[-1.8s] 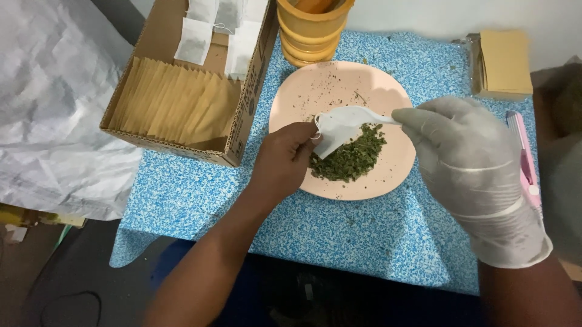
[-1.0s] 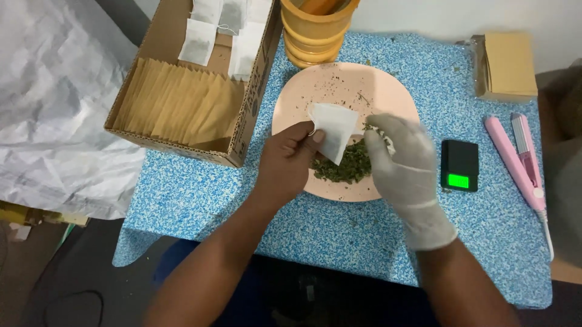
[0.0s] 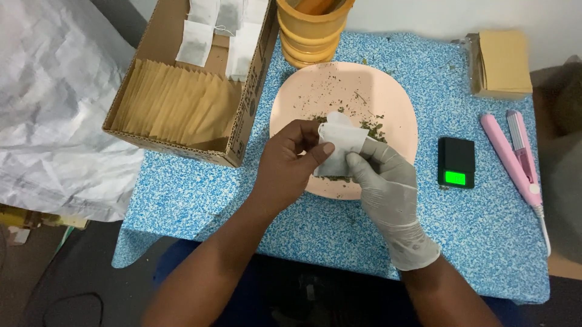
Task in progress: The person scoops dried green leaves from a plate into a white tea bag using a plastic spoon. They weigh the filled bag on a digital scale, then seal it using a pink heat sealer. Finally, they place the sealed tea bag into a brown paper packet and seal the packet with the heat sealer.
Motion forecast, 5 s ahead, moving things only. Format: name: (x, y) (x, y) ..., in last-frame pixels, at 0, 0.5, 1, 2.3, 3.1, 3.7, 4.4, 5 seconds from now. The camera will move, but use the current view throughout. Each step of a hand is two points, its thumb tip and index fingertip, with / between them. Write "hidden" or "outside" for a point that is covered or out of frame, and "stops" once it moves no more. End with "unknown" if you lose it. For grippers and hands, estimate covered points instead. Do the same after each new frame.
white tea bag: (340, 149) (345, 158) (370, 167) (406, 155) (349, 164) (353, 168) (356, 173) (363, 179)
left hand: (326, 142)/(325, 133) (341, 153)/(335, 137) (358, 172)/(353, 138) (356, 182)/(358, 164) (354, 193)/(350, 163) (360, 195)/(355, 161) (362, 201)/(358, 171) (367, 206)/(363, 178)
right hand: (344, 152)/(346, 146) (348, 171)/(354, 156) (368, 182)/(377, 162) (412, 175)/(421, 157) (498, 183)/(488, 169) (483, 197)/(472, 178) (493, 186)/(482, 173) (384, 200)/(392, 171)

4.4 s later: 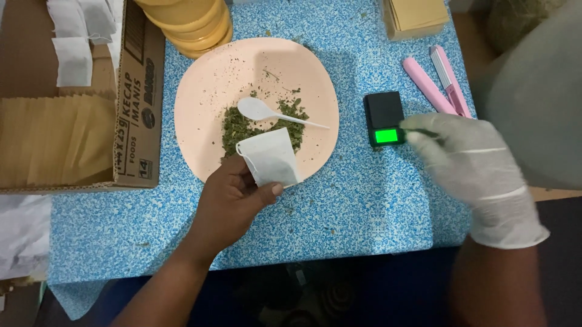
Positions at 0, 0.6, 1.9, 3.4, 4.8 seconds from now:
white tea bag: (270, 159) (279, 164) (444, 62) (389, 97) (389, 101)
left hand: (281, 189)/(275, 156) (288, 192)/(283, 162) (276, 183)/(280, 163) (280, 186)/(284, 165) (280, 187)/(284, 168)
right hand: (412, 135)/(403, 123) (306, 180)/(307, 147) (451, 84)/(468, 51) (401, 108)/(407, 88) (430, 91)/(422, 86)

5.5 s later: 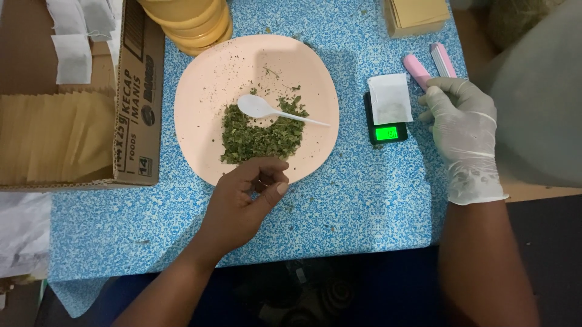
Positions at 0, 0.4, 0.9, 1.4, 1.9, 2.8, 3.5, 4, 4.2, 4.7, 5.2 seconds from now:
white tea bag: (390, 98) (390, 98) (390, 98) (388, 96) (288, 153) (291, 152) (255, 153) (265, 156) (273, 165) (272, 178) (274, 179)
pink heat sealer: (434, 71) (434, 71) (434, 71) (434, 71) (434, 71) (434, 71) (439, 89) (368, 110) (296, 166) (288, 172) (287, 172)
left hand: (282, 185)/(286, 167) (284, 186)/(287, 167) (284, 186)/(288, 167) (282, 185)/(286, 166) (289, 183)/(284, 141) (275, 174)/(258, 153) (249, 155)/(252, 141) (251, 157)/(259, 139) (262, 166)/(270, 160) (270, 173)/(277, 160) (271, 176)/(277, 168)
right hand: (432, 90)/(422, 83) (431, 89)/(422, 84) (417, 99)/(419, 84) (407, 107)/(410, 81) (314, 165)/(314, 136) (302, 175)/(302, 148) (426, 105)/(444, 97) (369, 131)/(373, 117) (318, 195)/(323, 130) (320, 187)/(319, 143) (321, 184)/(316, 147)

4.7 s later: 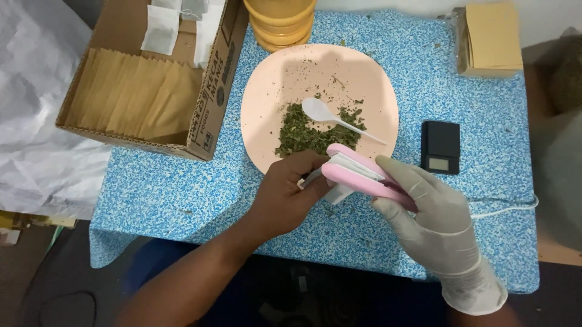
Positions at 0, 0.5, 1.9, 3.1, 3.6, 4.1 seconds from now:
white tea bag: (333, 182) (334, 183) (337, 153) (331, 133) stops
pink heat sealer: (371, 179) (370, 179) (369, 163) (352, 137) (350, 138) (348, 133)
left hand: (334, 177)/(341, 166) (335, 179)/(339, 173) (318, 147)/(316, 134) (306, 128)/(311, 110) (322, 132)/(319, 112) (320, 132)/(320, 121)
right hand: (376, 201)/(384, 159) (377, 198)/(381, 163) (368, 171)/(381, 143) (364, 144)/(375, 118) stops

